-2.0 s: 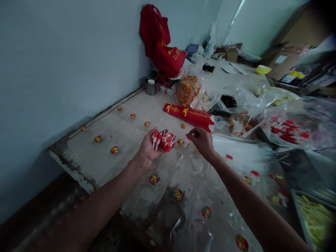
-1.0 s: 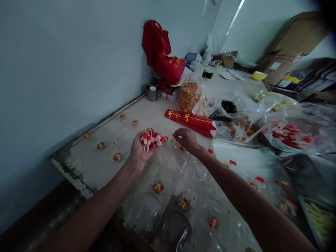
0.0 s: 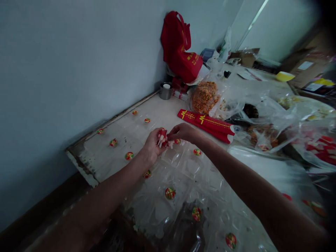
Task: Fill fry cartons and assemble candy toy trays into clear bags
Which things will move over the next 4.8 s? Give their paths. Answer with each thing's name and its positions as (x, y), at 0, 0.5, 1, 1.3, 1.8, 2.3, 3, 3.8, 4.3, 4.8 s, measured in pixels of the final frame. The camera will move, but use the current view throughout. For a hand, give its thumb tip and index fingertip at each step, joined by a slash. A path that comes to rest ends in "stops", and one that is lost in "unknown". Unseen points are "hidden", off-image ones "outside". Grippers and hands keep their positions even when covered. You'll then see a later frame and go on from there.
first bunch of red-and-white toy popsicles: (163, 139) (164, 127) (141, 126) (144, 132) (146, 133) (131, 130) (133, 130) (119, 127) (109, 130) (113, 145)
red-and-white toy popsicle: hidden (168, 123) (169, 129) stops
red-and-white toy popsicle: hidden hidden hidden hidden hidden hidden hidden (142, 108) (141, 113) (138, 114)
left hand: (164, 129)/(165, 130) (162, 118)/(163, 119) (138, 119)/(141, 118) (143, 125)/(146, 124) (145, 124)/(147, 123) (130, 124)/(133, 123) (130, 121)/(135, 121) (114, 121)/(116, 119) (99, 124)/(106, 122) (109, 137)/(112, 132)
right hand: (168, 139)/(170, 138) (168, 122)/(167, 116) (168, 127)/(171, 126) (180, 128)/(181, 126) (173, 131)/(175, 132) (157, 120)/(158, 120) (152, 117)/(155, 119) (139, 106)/(144, 108) (142, 112)/(145, 111) (111, 136)/(118, 138)

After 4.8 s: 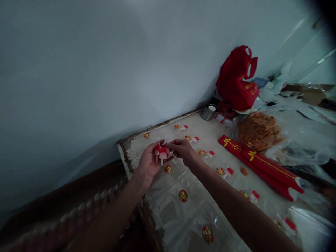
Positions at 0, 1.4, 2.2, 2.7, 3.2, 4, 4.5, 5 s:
first bunch of red-and-white toy popsicles: (162, 153) (122, 154) (145, 159) (139, 165) (139, 164) (138, 165) (140, 164) (160, 165)
red-and-white toy popsicle: (165, 145) (155, 137) stops
red-and-white toy popsicle: hidden (169, 145) (164, 152) (165, 152) (163, 151) (161, 153) (164, 151) (165, 152)
left hand: (160, 144)/(164, 140) (119, 149)/(122, 145) (139, 149)/(149, 146) (135, 156)/(142, 152) (136, 156)/(143, 152) (136, 156)/(142, 153) (135, 155)/(145, 152) (155, 151)/(162, 151)
right hand: (165, 144)/(169, 148) (168, 142)/(169, 141) (163, 165)/(159, 157) (172, 160)/(163, 156) (169, 160)/(164, 158) (163, 153)/(158, 153) (165, 150)/(164, 150) (154, 166)/(161, 157)

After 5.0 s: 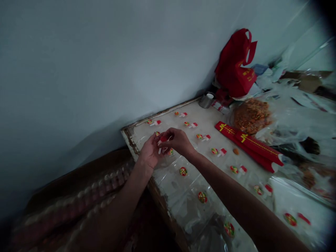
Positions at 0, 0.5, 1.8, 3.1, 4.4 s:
first bunch of red-and-white toy popsicles: (163, 145) (151, 140) (162, 145) (177, 156) hidden
red-and-white toy popsicle: (163, 140) (180, 147) (181, 154) hidden hidden
red-and-white toy popsicle: hidden hidden hidden (197, 173) (211, 181)
left hand: (158, 133)/(164, 133) (149, 133)/(151, 128) (156, 138)/(162, 137) (176, 150)/(177, 144) (216, 162)/(215, 157)
right hand: (158, 145)/(163, 139) (180, 146)/(186, 143) (181, 151)/(184, 151) (198, 181)/(193, 184) (220, 195)/(222, 194)

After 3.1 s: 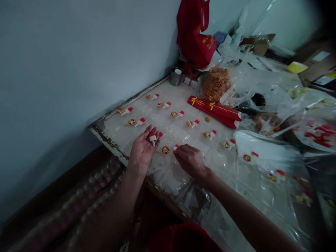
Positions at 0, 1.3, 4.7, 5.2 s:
left hand: (150, 133)/(151, 127) (186, 132)/(185, 129) (320, 126)/(323, 122) outside
right hand: (177, 154)/(173, 158) (196, 159)/(198, 158) unknown

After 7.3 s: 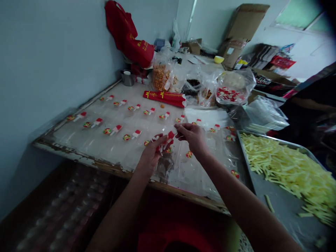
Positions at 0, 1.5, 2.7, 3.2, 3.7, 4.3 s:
second bunch of red-and-white toy popsicles: (165, 143) (188, 148) (219, 159) (240, 159) (238, 172) (234, 170)
red-and-white toy popsicle: (173, 132) hidden hidden (203, 151) stops
red-and-white toy popsicle: hidden hidden hidden (268, 157) (252, 167) (245, 164)
left hand: (167, 137)/(163, 136) (195, 143)/(188, 141) (228, 160)/(219, 144) (251, 158)/(246, 155) (239, 176)/(240, 173) (234, 173)/(234, 173)
right hand: (177, 124)/(177, 129) (199, 147)/(200, 149) (230, 155)/(223, 154) (275, 156)/(270, 154) (251, 162)/(248, 161) (247, 164)/(245, 166)

